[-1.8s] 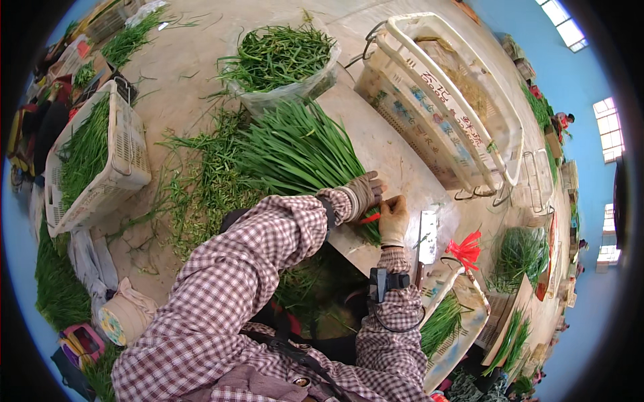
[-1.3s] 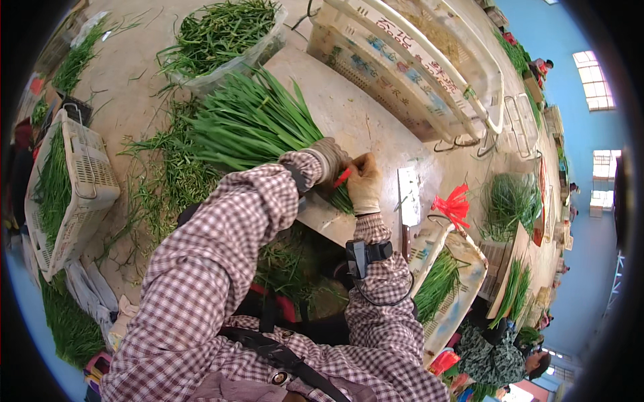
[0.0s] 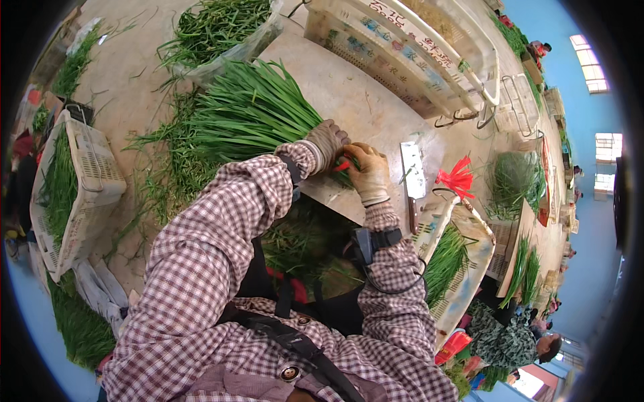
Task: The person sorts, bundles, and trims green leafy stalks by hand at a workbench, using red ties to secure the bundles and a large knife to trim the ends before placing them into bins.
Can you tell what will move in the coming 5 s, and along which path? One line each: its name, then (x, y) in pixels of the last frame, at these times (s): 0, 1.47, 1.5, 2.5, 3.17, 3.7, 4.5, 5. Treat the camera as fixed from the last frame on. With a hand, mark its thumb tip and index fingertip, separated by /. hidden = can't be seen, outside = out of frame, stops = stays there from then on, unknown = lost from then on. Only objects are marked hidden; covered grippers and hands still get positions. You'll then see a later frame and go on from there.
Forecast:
tied bundle of green stalks: (272, 121) (276, 126) (276, 126) (399, 79) (442, 60) (401, 201) (262, 74) (280, 127)
red tie: (342, 166) (356, 164) (357, 164) (368, 100) (443, 90) (408, 172) (352, 154) (329, 148)
left hand: (335, 160)/(344, 141) (351, 165)/(355, 148) (352, 165)/(356, 148) (448, 195)/(439, 166) (361, 350)/(388, 328) (396, 182)/(402, 131) (367, 124)/(380, 52) (316, 183)/(323, 150)
right hand: (348, 158)/(350, 148) (351, 166)/(362, 155) (352, 166)/(363, 155) (364, 88)/(376, 93) (476, 115)/(479, 119) (454, 179)/(453, 169) (328, 156)/(339, 129) (338, 173)/(367, 145)

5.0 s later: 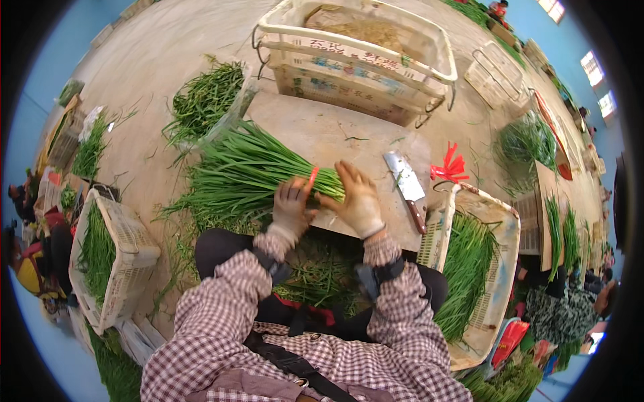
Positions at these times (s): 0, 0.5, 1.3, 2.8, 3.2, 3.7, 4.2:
tied bundle of green stalks: (267, 173) (269, 183) (355, 126) (296, 169) (291, 168) (297, 171) (298, 170)
red tie: (313, 178) (297, 222) hidden hidden hidden hidden hidden
cleaver with wooden handle: (406, 186) (406, 186) (406, 186) (393, 187) (360, 205) (354, 199) (366, 177)
left hand: (316, 213)/(311, 182) (289, 199)/(292, 195) (346, 180)/(340, 157) (323, 202)/(338, 167) (326, 195)/(340, 165) (328, 199)/(338, 173) (322, 204)/(333, 171)
right hand: (323, 196)/(340, 164) (295, 215)/(305, 187) (340, 180)/(347, 159) (383, 209)/(391, 206) (350, 238)/(361, 232) (346, 225)/(354, 225) (363, 201)/(365, 203)

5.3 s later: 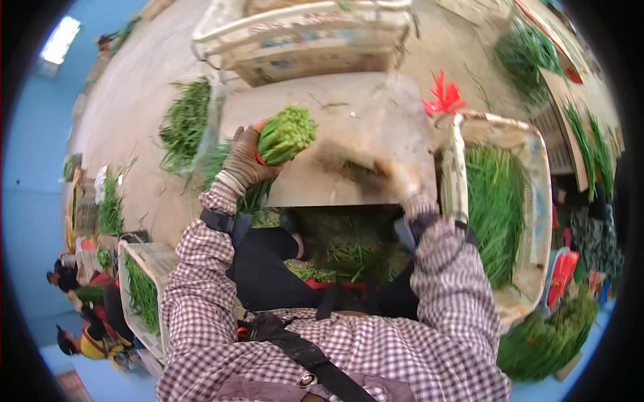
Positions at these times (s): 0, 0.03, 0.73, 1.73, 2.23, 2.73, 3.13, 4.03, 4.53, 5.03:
tied bundle of green stalks: (267, 149) (261, 144) (294, 212) outside (427, 391) (477, 378) stops
red tie: (261, 158) (250, 155) (272, 158) outside (418, 370) (467, 356) stops
cleaver with wooden handle: (352, 163) (350, 165) (383, 169) hidden hidden (396, 150) stops
left hand: (283, 160)/(275, 129) (272, 155)/(265, 123) (269, 187)/(254, 134) (495, 324)/(540, 288) (469, 208)/(490, 172) (453, 230)/(469, 195) (385, 202)/(389, 175) (402, 178)/(416, 180) (395, 182)/(413, 171) (475, 232)/(495, 221)
right hand: (381, 172)/(379, 166) (377, 182)/(374, 175) (394, 164)/(416, 149) outside (411, 379)/(431, 377) (485, 342)/(488, 342) (447, 280)/(457, 284) (429, 282)/(435, 273) (438, 285)/(437, 285) (427, 284)/(426, 273)

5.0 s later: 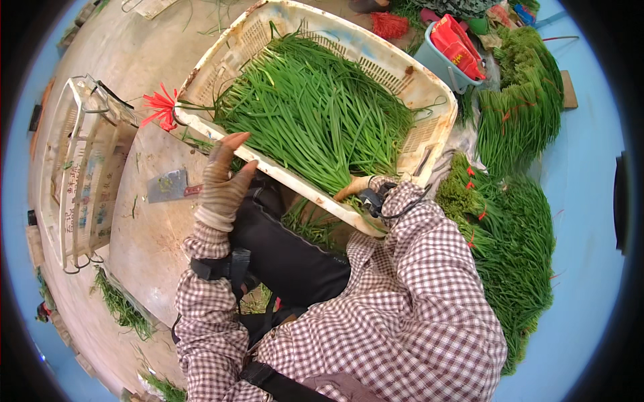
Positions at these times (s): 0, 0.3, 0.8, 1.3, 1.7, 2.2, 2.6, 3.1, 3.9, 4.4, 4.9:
bunch of loose green stalks: (317, 156) (311, 151) (311, 139) (362, 107) (61, 151) (168, 218) (171, 220) (162, 227) (110, 268) (106, 273) (105, 346)
left hand: (253, 165)/(248, 137) (305, 166)/(300, 148) (325, 149)/(348, 154) (414, 154)/(360, 123) (116, 221)/(92, 190) (194, 233)/(192, 231) (170, 253)/(170, 260) (155, 222)/(165, 223) (148, 268)/(123, 263) (100, 268)/(97, 267) (87, 347)/(91, 339)
right hand: (342, 201)/(335, 192) (343, 184)/(342, 185) (352, 158)/(355, 164) (427, 175)/(416, 174) (175, 208)/(165, 183) (221, 231)/(205, 216) (189, 189)/(205, 178) (164, 244)/(175, 221) (140, 288)/(110, 265) (162, 263)/(127, 231) (240, 251)/(236, 243)

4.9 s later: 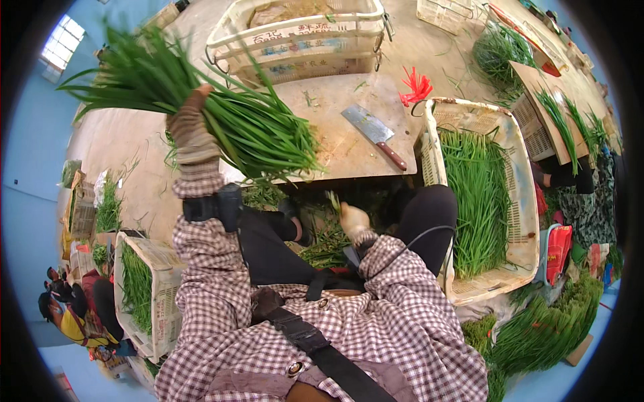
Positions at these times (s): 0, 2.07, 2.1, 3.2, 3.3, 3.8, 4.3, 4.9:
bunch of loose green stalks: (206, 109) (206, 174) (206, 179) (227, 254) (226, 249) (213, 250) (221, 252) (225, 254)
left hand: (196, 82)/(204, 87) (150, 200)/(161, 187) (154, 207)/(166, 193) (173, 254)/(174, 236) (171, 251)/(169, 232) (168, 240)/(166, 221) (168, 246)/(165, 230) (169, 249)/(165, 231)
right hand: (339, 215)/(342, 208) (361, 169)/(356, 174) (358, 176)/(352, 181) (309, 205)/(311, 211) (340, 222)/(336, 217) (218, 236)/(208, 220) (348, 210)/(349, 206) (308, 164)/(297, 167)

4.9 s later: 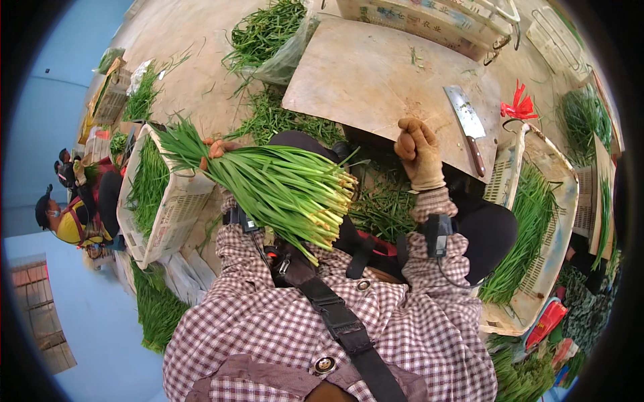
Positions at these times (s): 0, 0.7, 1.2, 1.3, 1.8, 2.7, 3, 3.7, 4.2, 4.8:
bunch of loose green stalks: (270, 181) (267, 186) (274, 185) (273, 183) (267, 179) (267, 173) (252, 170) (272, 159) (263, 161) (268, 163)
left hand: (205, 156)/(208, 134) (204, 161)/(207, 142) (208, 160)/(209, 140) (208, 163)/(210, 143) (208, 156)/(210, 139) (202, 157)/(216, 148) (210, 151)/(217, 140) (214, 148)/(221, 144) (215, 147)/(217, 140) (209, 155)/(207, 146)
right hand: (412, 125)/(399, 123) (360, 183)/(355, 159) (443, 140)/(431, 135) (456, 154)/(444, 148) (352, 185)/(358, 187) (357, 187)/(366, 176) (316, 178)/(322, 164) (417, 187)/(427, 166) (346, 138)/(341, 143) (359, 162)/(358, 154)

